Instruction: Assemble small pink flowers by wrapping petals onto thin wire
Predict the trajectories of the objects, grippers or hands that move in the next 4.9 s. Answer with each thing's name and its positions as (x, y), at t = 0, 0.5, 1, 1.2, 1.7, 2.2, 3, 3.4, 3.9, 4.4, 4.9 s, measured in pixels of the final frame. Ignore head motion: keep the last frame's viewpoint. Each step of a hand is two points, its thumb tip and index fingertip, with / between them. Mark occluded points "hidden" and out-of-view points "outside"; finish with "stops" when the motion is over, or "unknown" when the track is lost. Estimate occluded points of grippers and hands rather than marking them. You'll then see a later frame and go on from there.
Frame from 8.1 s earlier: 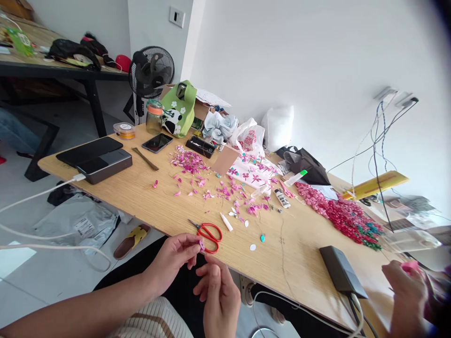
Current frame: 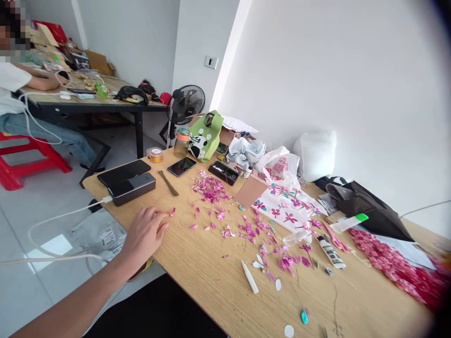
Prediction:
left hand: (166, 223)/(169, 218) (166, 214)/(168, 214) (169, 205)/(171, 206) (172, 204)/(172, 204) (192, 215)/(193, 204) (253, 212)/(255, 214) (269, 243)/(264, 249) (265, 240)/(260, 249) (264, 236)/(265, 240) (266, 229)/(267, 234) (260, 227)/(263, 232)

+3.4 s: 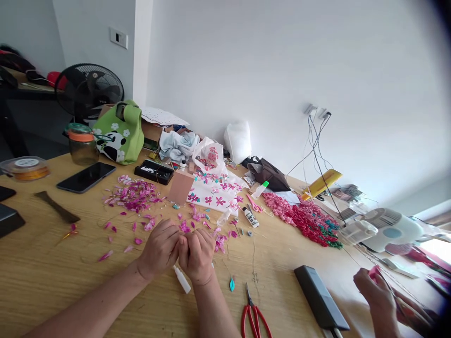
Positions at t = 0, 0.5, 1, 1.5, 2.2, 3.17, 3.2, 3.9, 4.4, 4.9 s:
small pink flower on thin wire: (181, 235) (182, 232) (182, 226) (184, 224) (184, 230) (169, 208) (170, 207) (173, 210) (174, 212) (178, 221)
left hand: (183, 239)/(182, 249) (182, 235)/(186, 238) (185, 227)/(188, 230) (180, 226)/(185, 229) (182, 229)/(187, 230) (168, 217)/(168, 206) (168, 217)/(168, 207) (169, 217)/(172, 209) (172, 216)/(174, 212) (180, 219)/(180, 223)
right hand: (183, 239)/(181, 248) (186, 235)/(182, 244) (182, 229)/(184, 240) (183, 228)/(181, 239) (185, 234)/(182, 240) (237, 221)/(233, 223) (234, 220)/(231, 223) (200, 229)/(192, 229) (195, 223)/(192, 227) (179, 228)/(177, 232)

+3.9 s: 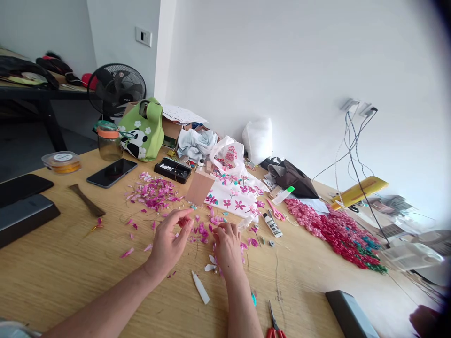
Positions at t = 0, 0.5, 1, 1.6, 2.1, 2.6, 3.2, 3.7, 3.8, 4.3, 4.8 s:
small pink flower on thin wire: (194, 214) (195, 215) (199, 226) (206, 234) (203, 234) stops
left hand: (190, 221)/(193, 212) (193, 220)/(195, 215) (202, 225)/(201, 229) (209, 238)/(205, 244) (206, 238)/(202, 246) (206, 237)/(205, 243) (207, 237)/(206, 243) (204, 236)/(204, 239) stops
right hand: (219, 233)/(211, 233) (215, 228)/(212, 232) (200, 234)/(197, 236) (209, 230)/(208, 236) (208, 230)/(206, 238) (210, 228)/(207, 239) (207, 231)/(206, 238) (213, 226)/(206, 237) (207, 230)/(206, 240) stops

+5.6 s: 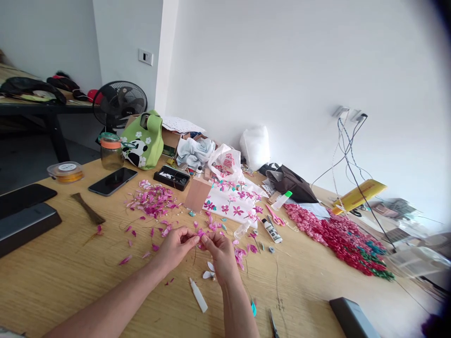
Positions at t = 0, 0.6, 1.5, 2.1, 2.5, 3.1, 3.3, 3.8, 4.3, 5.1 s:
small pink flower on thin wire: (200, 235) (190, 218) (186, 215) (186, 213) (187, 213) stops
left hand: (202, 237)/(200, 242) (191, 222)/(187, 228) (186, 219)/(185, 224) (187, 218)/(184, 219) (186, 219)/(184, 221) (187, 219)/(185, 221) stops
right hand: (202, 235)/(200, 243) (219, 231)/(214, 230) (229, 230)/(227, 225) (280, 236)/(281, 227) (244, 254)/(242, 252) (240, 262)/(236, 254) (233, 271)/(229, 262) (239, 270)/(232, 264) (258, 249)/(253, 249) (254, 246)/(256, 254)

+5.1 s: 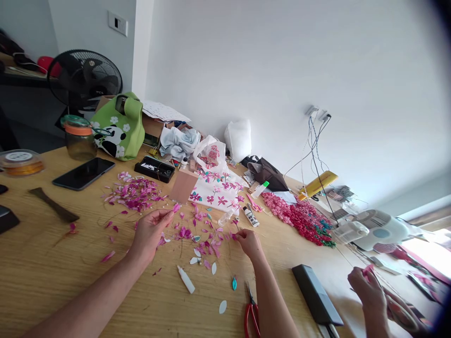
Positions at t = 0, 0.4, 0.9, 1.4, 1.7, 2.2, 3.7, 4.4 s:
small pink flower on thin wire: (176, 207) (176, 208) (185, 220) (192, 232) (177, 212) (128, 186) (154, 198) (154, 198)
left hand: (177, 213)/(174, 214) (178, 213)/(174, 217) (185, 222)/(184, 226) (193, 233)/(192, 237) (177, 215)/(175, 222) (130, 189)/(130, 193) (153, 199)/(154, 203) (156, 200)/(157, 204)
right hand: (236, 231)/(238, 238) (237, 233)/(236, 236) (198, 220)/(196, 227) (195, 226)/(197, 234) (195, 220)/(193, 221) (155, 227)/(150, 227) (157, 196)/(159, 206) (156, 199)/(161, 207)

